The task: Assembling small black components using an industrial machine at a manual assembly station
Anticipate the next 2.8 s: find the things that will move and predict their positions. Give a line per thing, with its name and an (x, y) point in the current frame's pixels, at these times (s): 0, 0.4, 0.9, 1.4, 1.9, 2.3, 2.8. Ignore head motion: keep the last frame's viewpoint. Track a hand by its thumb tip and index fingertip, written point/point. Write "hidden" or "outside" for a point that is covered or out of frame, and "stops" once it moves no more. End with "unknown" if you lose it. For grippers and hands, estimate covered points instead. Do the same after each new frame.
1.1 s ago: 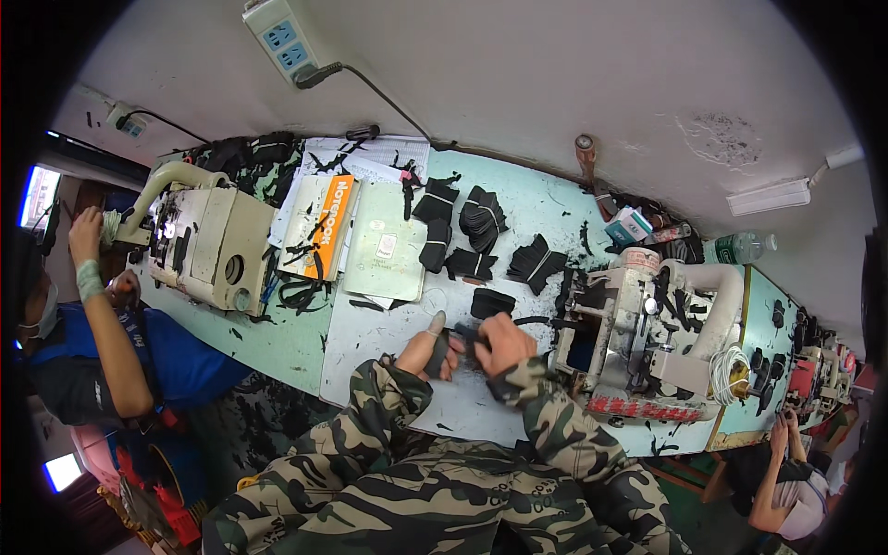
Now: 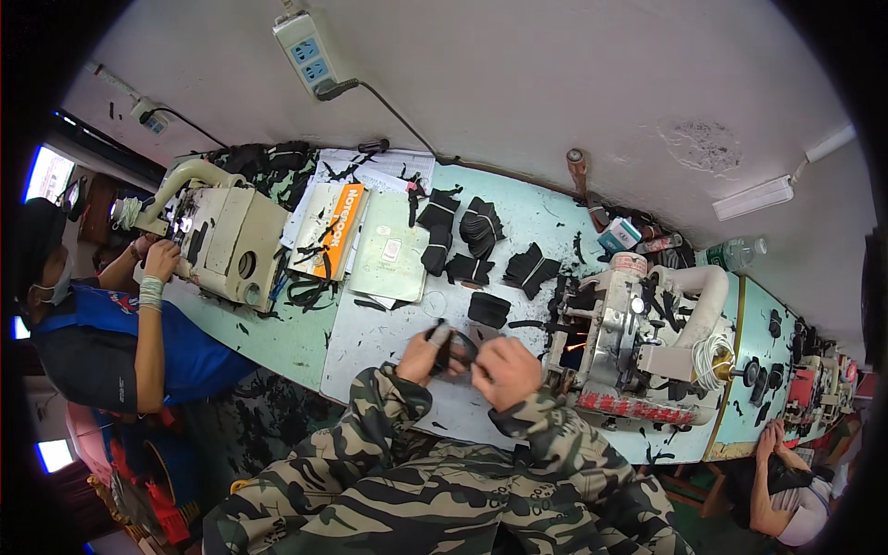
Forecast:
stack of black fabric pieces: (445, 348) (422, 333) (406, 353) (449, 412) (491, 425) (661, 443) (723, 447)
small stack of black fabric pieces: (488, 309) (478, 306) (479, 348) (467, 395) (480, 413) (604, 425) (663, 421)
left hand: (452, 328)/(460, 337) (441, 340)/(439, 342) (427, 360)/(424, 358) (442, 422)/(412, 383) (503, 419)/(500, 407) (666, 455)/(663, 437) (710, 455)/(725, 436)
right hand: (472, 373)/(478, 370) (480, 316)/(495, 304) (465, 374)/(475, 355) (456, 426)/(461, 407) (510, 455)/(511, 435) (730, 410)/(737, 400) (724, 456)/(736, 434)

